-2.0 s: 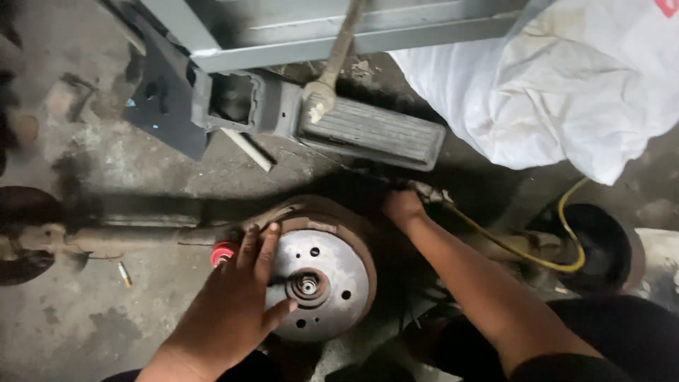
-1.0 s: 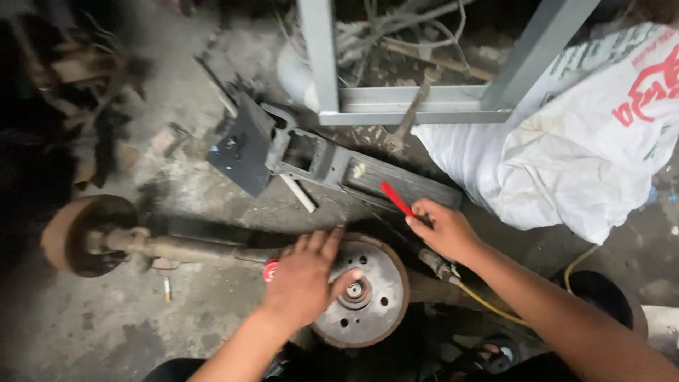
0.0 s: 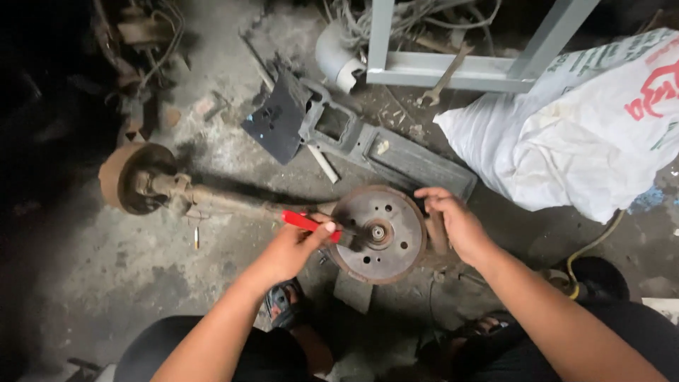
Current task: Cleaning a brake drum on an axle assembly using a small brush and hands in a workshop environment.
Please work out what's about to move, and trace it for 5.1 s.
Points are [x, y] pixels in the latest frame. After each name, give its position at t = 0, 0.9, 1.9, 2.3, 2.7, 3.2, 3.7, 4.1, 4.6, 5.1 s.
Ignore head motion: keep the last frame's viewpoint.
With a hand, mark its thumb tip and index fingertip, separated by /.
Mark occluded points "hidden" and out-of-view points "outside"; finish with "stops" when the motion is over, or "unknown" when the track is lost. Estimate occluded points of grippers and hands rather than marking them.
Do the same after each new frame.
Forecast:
red-handled small brush: [323, 228] [329, 240] [338, 243] [311, 222] [354, 277] [356, 281] [353, 280] [354, 279] [354, 265] [363, 242]
brown piece of sandpaper: [436, 230] hidden hidden [392, 225] hidden hidden hidden hidden hidden hidden
left hand: [335, 227]/[337, 226] [342, 241]/[344, 236] [337, 247]/[350, 238] [317, 222]/[313, 223] [349, 290]/[364, 263] [352, 297]/[374, 261] [345, 296]/[374, 264] [350, 296]/[373, 262] [337, 273]/[334, 271] [353, 259]/[362, 221]
right hand: [436, 202]/[419, 191] [398, 268]/[385, 262] [418, 254]/[403, 258] [412, 227]/[394, 222] [375, 237]/[353, 229] [379, 208]/[359, 194] [366, 231]/[342, 226] [394, 209]/[369, 191] [411, 243]/[395, 233] [414, 280]/[392, 272]

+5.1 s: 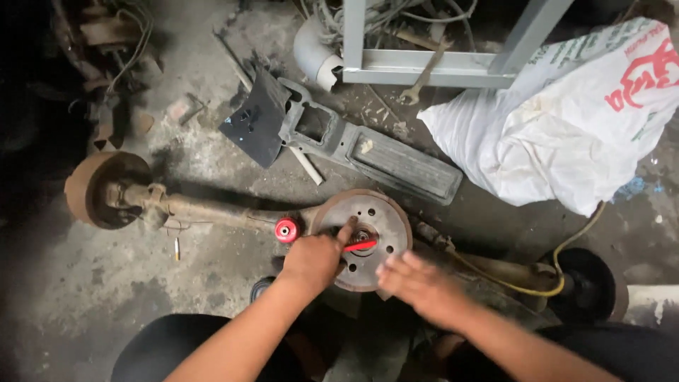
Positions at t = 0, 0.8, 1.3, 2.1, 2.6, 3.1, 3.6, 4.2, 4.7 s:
red-handled small brush: [349, 248] [346, 242] [351, 249] [344, 223] [422, 218] [463, 209] [442, 236] [426, 266] [443, 245]
brown piece of sandpaper: hidden [406, 206] [414, 226] [382, 225] [355, 191] [363, 229] [370, 259] [363, 260] hidden
left hand: [339, 266]/[347, 226] [343, 269]/[350, 220] [347, 269]/[350, 218] [374, 221]/[367, 206] [352, 203]/[346, 201] [361, 245]/[365, 240] [365, 280]/[367, 277] [359, 271]/[359, 272] [338, 254]/[341, 257]
right hand: [403, 283]/[380, 276] [420, 237]/[405, 220] [428, 255]/[408, 238] [386, 262]/[382, 221] [411, 257]/[411, 241] [436, 202]/[433, 205] [426, 236]/[420, 221] [419, 275]/[407, 264] [431, 248]/[420, 235]

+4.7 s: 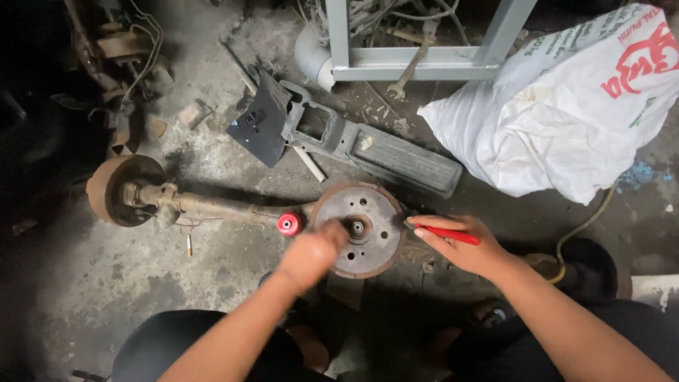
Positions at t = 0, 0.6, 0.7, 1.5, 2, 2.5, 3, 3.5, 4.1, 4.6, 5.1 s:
red-handled small brush: [431, 230] [425, 216] [406, 236] [378, 222] [396, 190] [418, 201] [416, 202] [410, 205] [405, 206] [412, 201] [414, 201]
brown piece of sandpaper: hidden hidden hidden hidden hidden [346, 224] [348, 254] [313, 212] [336, 183] [322, 191] [318, 199]
left hand: [334, 242]/[337, 245] [335, 229]/[337, 228] [331, 213]/[331, 211] [330, 247]/[333, 251] [334, 255]/[336, 255] [346, 235]/[342, 237] [361, 277]/[359, 276] [314, 225]/[311, 216] [339, 188]/[338, 189] [317, 203]/[322, 204] [316, 213]/[321, 208]
right hand: [420, 233]/[409, 221] [417, 221]/[410, 205] [401, 246]/[392, 232] [369, 223]/[359, 216] [389, 196]/[380, 194] [409, 202]/[401, 197] [409, 201]/[398, 195] [404, 204]/[394, 197] [398, 204]/[389, 198] [405, 200]/[396, 196] [405, 206]/[395, 201]

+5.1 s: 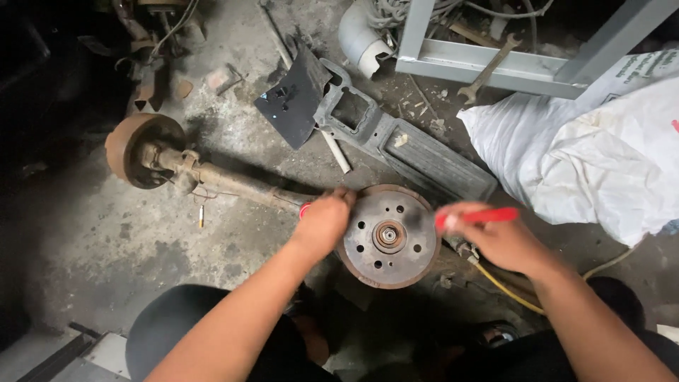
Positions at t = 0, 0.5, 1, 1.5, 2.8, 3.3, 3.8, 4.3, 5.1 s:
red-handled small brush: [458, 219] [408, 231] [413, 199] [393, 214] [486, 233] [476, 242] [478, 234] [509, 214] [500, 213]
brown piece of sandpaper: [348, 195] [336, 230] [338, 238] [335, 224] hidden hidden hidden hidden hidden
left hand: [344, 210]/[349, 206] [341, 233]/[339, 233] [342, 246]/[342, 245] [338, 228]/[341, 225] [379, 234]/[385, 232] [396, 265]/[398, 264] [409, 245]/[407, 246] [418, 268]/[418, 269] [428, 242]/[437, 242]
right hand: [448, 223]/[435, 215] [399, 242]/[395, 251] [410, 202]/[404, 200] [384, 224]/[377, 220] [477, 238]/[470, 235] [466, 245]/[456, 244] [468, 238]/[458, 243] [504, 213]/[489, 205] [494, 213]/[482, 202]

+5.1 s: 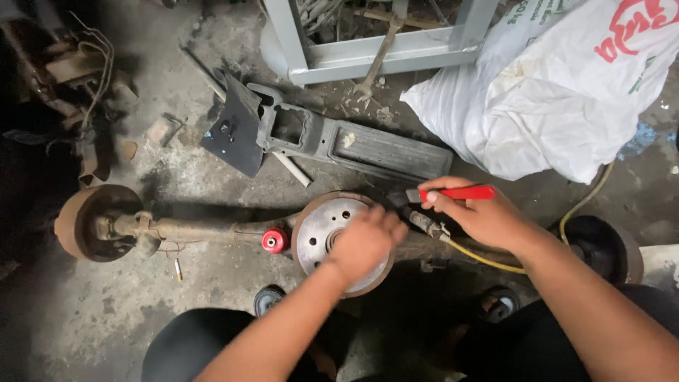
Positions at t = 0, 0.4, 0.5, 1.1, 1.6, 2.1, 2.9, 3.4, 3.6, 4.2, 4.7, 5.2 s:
red-handled small brush: [439, 194] [452, 185] [454, 181] [450, 176] [450, 179] [438, 184] [417, 186] [411, 187] [387, 195] [355, 228] [365, 229] [366, 224]
brown piece of sandpaper: hidden hidden hidden [376, 188] hidden hidden hidden hidden [295, 228] [297, 263] [306, 276] [290, 254]
left hand: [387, 239]/[395, 236] [376, 223]/[382, 222] [358, 216]/[366, 218] [363, 217]/[375, 212] [380, 239]/[389, 237] [303, 218]/[310, 213] [328, 206]/[334, 205] [313, 210]/[320, 207] [293, 243]/[299, 231] [301, 267]/[298, 270] [309, 278]/[308, 276] [296, 256]/[290, 256]
right hand: [432, 197]/[422, 187] [443, 187]/[434, 175] [445, 185]/[436, 170] [442, 178]/[430, 164] [438, 180]/[429, 163] [429, 186]/[420, 170] [411, 192]/[401, 178] [406, 193]/[395, 175] [382, 200]/[369, 183] [353, 228]/[345, 239] [364, 232]/[350, 227] [364, 228]/[351, 222]

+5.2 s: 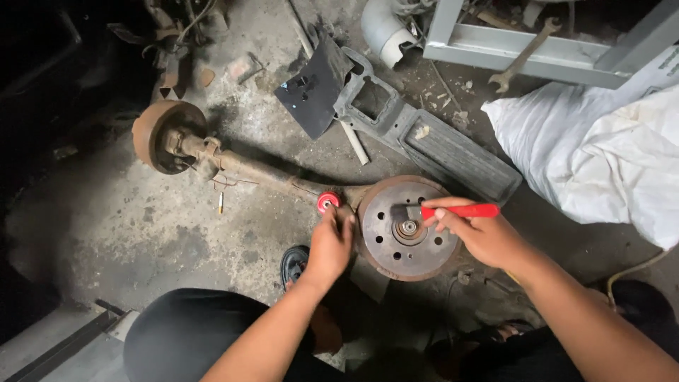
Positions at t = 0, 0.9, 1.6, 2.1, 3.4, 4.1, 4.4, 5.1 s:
red-handled small brush: [441, 212] [440, 227] [501, 185] [502, 188] [525, 201] [517, 198] [517, 197] [517, 203]
brown piece of sandpaper: [347, 218] [355, 236] hidden hidden hidden hidden hidden hidden
left hand: [354, 221]/[345, 219] [358, 241]/[352, 235] [395, 249]/[400, 250] [392, 229]/[395, 229] [393, 195]/[397, 195] [429, 216]/[431, 219] [452, 253]/[458, 256] [405, 231]/[407, 231]
right hand: [440, 215]/[425, 206] [434, 227]/[421, 236] [504, 186]/[484, 173] [501, 190]/[484, 174] [524, 203]/[507, 187] [515, 200]/[500, 186] stops

